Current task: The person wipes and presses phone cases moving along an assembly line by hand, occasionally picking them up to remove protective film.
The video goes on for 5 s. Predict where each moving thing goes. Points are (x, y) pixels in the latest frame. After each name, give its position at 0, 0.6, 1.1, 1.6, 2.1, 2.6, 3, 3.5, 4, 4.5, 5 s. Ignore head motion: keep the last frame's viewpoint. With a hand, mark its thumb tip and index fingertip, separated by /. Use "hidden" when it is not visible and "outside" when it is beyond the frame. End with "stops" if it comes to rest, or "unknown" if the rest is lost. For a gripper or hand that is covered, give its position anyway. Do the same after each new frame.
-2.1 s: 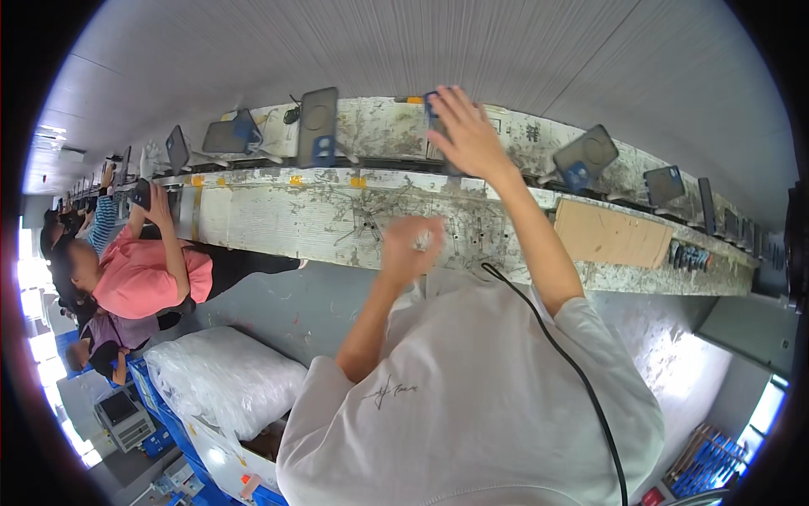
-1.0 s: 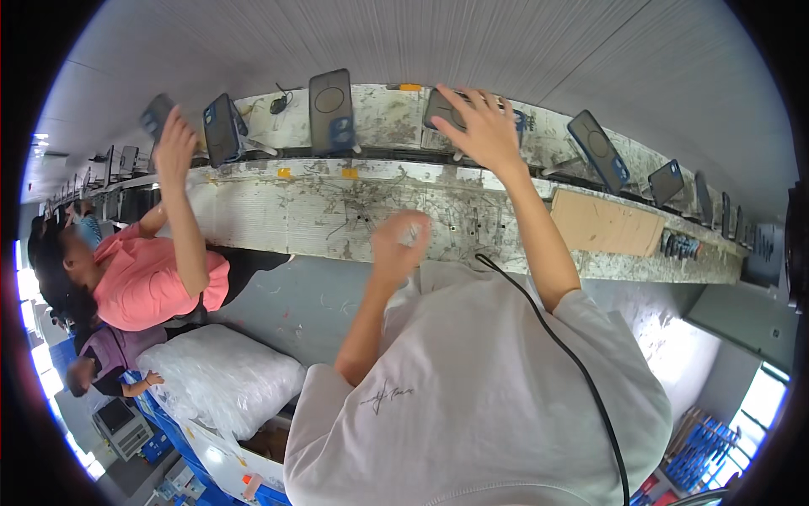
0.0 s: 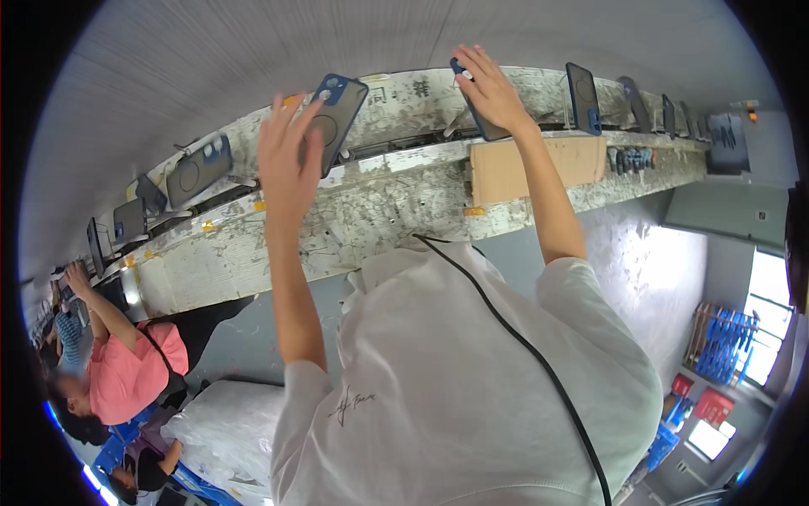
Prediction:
left hand: (314, 129)/(316, 103) (458, 199)/(466, 193) (348, 124)/(335, 107) (481, 198)/(481, 177) (360, 122)/(307, 94) (449, 222)/(449, 204) (286, 160)/(272, 134) (434, 139)/(424, 100) (281, 162)/(240, 157) (462, 205)/(454, 165) (285, 202)/(284, 198)
right hand: (455, 78)/(453, 51) (432, 102)/(429, 67) (464, 100)/(463, 68) (375, 122)/(360, 88) (453, 94)/(460, 59) (330, 142)/(309, 106) (413, 110)/(420, 72) (466, 76)/(485, 47) (383, 127)/(390, 86) (459, 82)/(464, 52) (374, 127)/(377, 87)

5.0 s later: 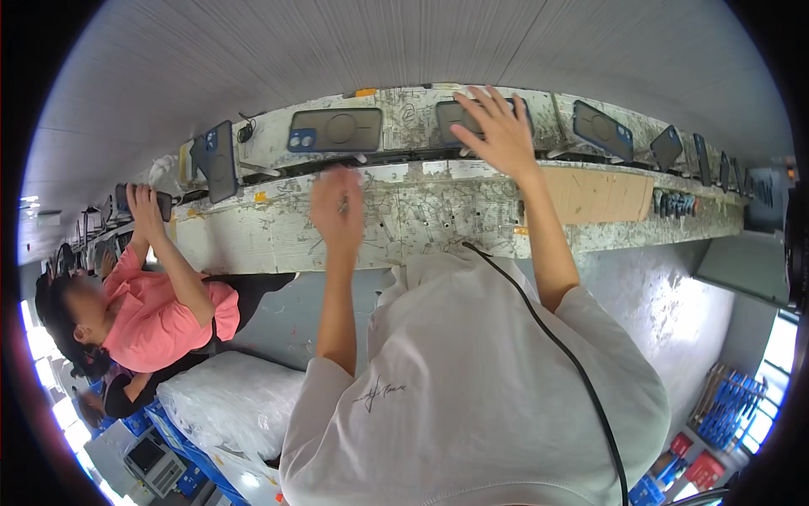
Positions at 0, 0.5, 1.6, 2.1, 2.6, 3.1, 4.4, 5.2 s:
left hand: (357, 183)/(357, 178) (498, 141)/(459, 98) (490, 205)/(470, 153) (343, 120)/(326, 110) (478, 191)/(476, 154) (338, 127)/(345, 99) (444, 117)/(424, 87) (338, 238)/(337, 228)
right hand: (452, 130)/(459, 94) (501, 102)/(501, 73) (372, 149)/(356, 103) (428, 115)/(456, 82) (364, 125)/(363, 86) (427, 120)/(439, 84) (488, 102)/(499, 66) (303, 154)/(313, 98)

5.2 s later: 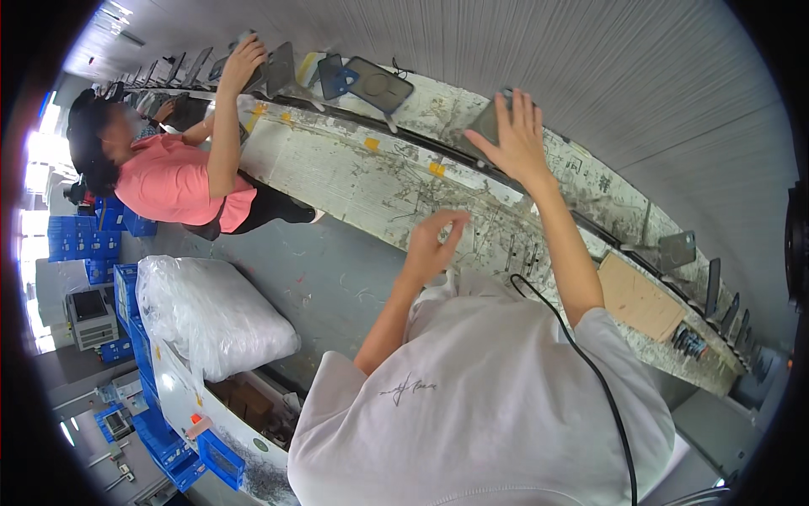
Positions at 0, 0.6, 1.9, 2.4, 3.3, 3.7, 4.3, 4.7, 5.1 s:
left hand: (460, 226)/(464, 217) (561, 160)/(510, 104) (586, 221)/(600, 188) (494, 221)/(500, 214) (644, 254)/(661, 192) (624, 218)/(625, 182) (607, 327)/(613, 316) (616, 200)/(620, 183) (671, 241)/(679, 217)
right hand: (467, 135)/(501, 94) (587, 182)/(623, 150) (574, 180)/(608, 142) (537, 164)/(548, 131) (681, 374)/(682, 347) (681, 315)/(660, 298) (644, 243)/(647, 221) (660, 231)/(673, 209) (712, 271)/(715, 253)

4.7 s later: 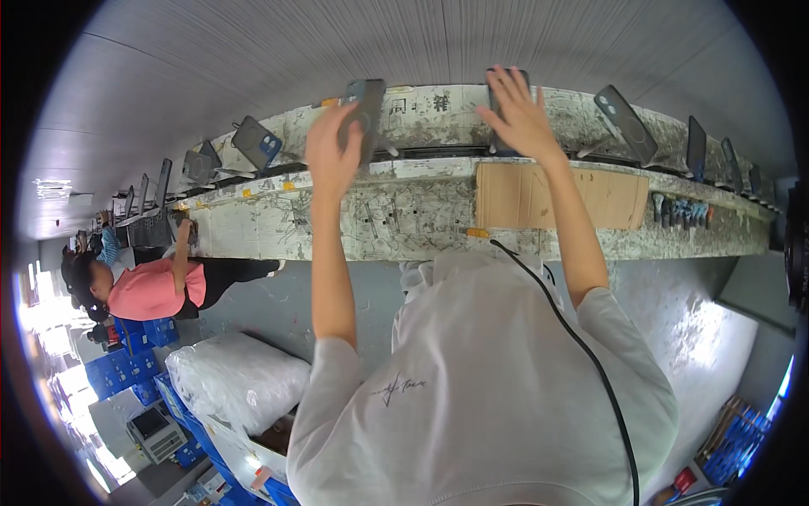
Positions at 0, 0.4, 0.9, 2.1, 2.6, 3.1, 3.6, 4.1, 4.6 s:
dark grey translucent phone case: hidden (238, 153) (238, 153) (666, 140) (696, 144) (759, 185) (690, 159) (690, 159) hidden
left hand: (353, 122)/(352, 104) (492, 107)/(489, 75) (410, 200)/(415, 190) (628, 174)/(655, 142) (683, 170)/(697, 142) (733, 200)/(746, 175) (712, 281)/(713, 273) (604, 179)/(611, 157) (614, 199)/(623, 166)
right hand: (480, 106)/(491, 72) (556, 99)/(554, 75) (429, 111)/(419, 89) (620, 169)/(625, 161) (676, 168)/(684, 160) (715, 215)/(727, 213) (718, 166)/(722, 157) (688, 154)/(698, 145) (562, 145)/(564, 122)

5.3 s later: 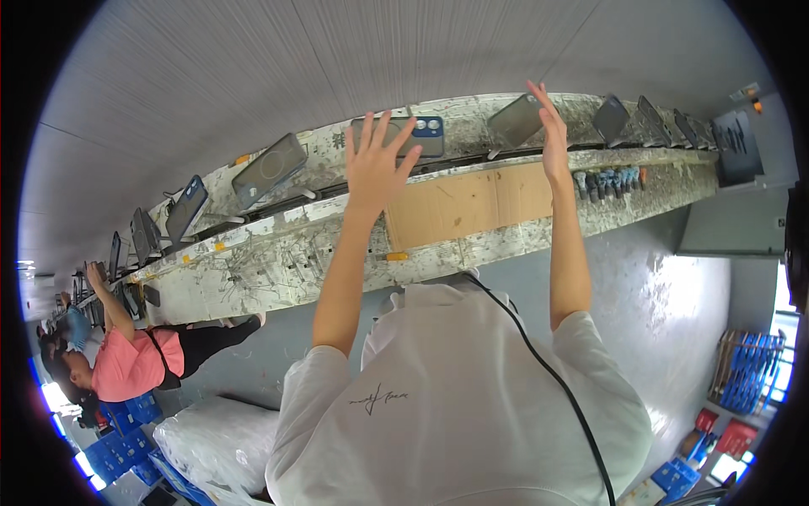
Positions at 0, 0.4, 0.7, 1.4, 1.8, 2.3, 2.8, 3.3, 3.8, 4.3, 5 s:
left hand: (419, 148)/(415, 120) (453, 243)/(456, 231) (334, 170)/(331, 146) (437, 256)/(445, 238) (338, 147)/(342, 121) (455, 223)/(450, 187) (326, 155)/(284, 128) (420, 215)/(406, 184) (319, 179)/(317, 138) (345, 262)/(352, 246) (362, 196)/(355, 160)
right hand: (533, 107)/(525, 84) (355, 145)/(361, 112) (415, 131)/(431, 99) (324, 157)/(314, 123) (445, 102)/(449, 72) (301, 173)/(291, 143) (433, 112)/(424, 95) (321, 167)/(316, 144) (408, 140)/(417, 104) (268, 194)/(255, 163) (264, 183)/(248, 161)

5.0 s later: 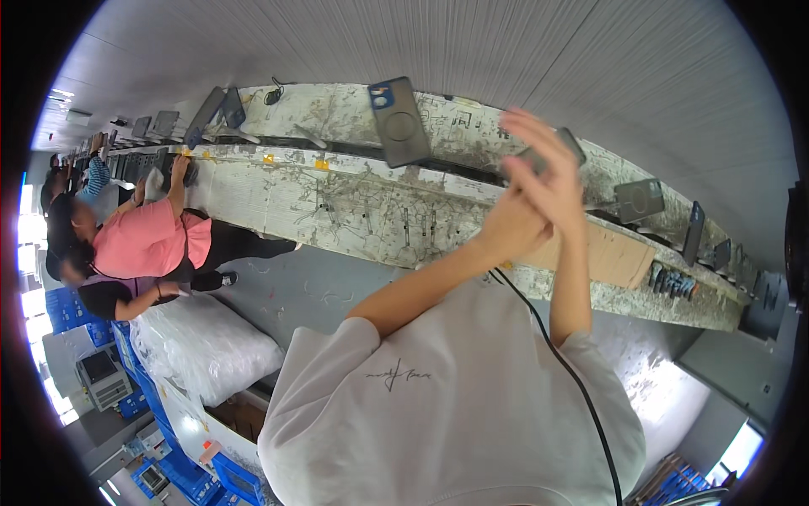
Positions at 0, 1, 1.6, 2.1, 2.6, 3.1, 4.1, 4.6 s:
left hand: (555, 218)/(569, 185) (427, 142)/(427, 103) (435, 256)/(444, 252) (444, 120)/(438, 92) (453, 243)/(461, 223) (429, 132)/(368, 90) (396, 156)/(386, 98) (447, 239)/(450, 211)
right hand: (504, 160)/(500, 126) (569, 180)/(590, 147) (369, 119)/(407, 91) (517, 151)/(544, 123) (377, 126)/(376, 92) (517, 138)/(529, 109) (489, 149)/(507, 123) (364, 144)/(360, 115)

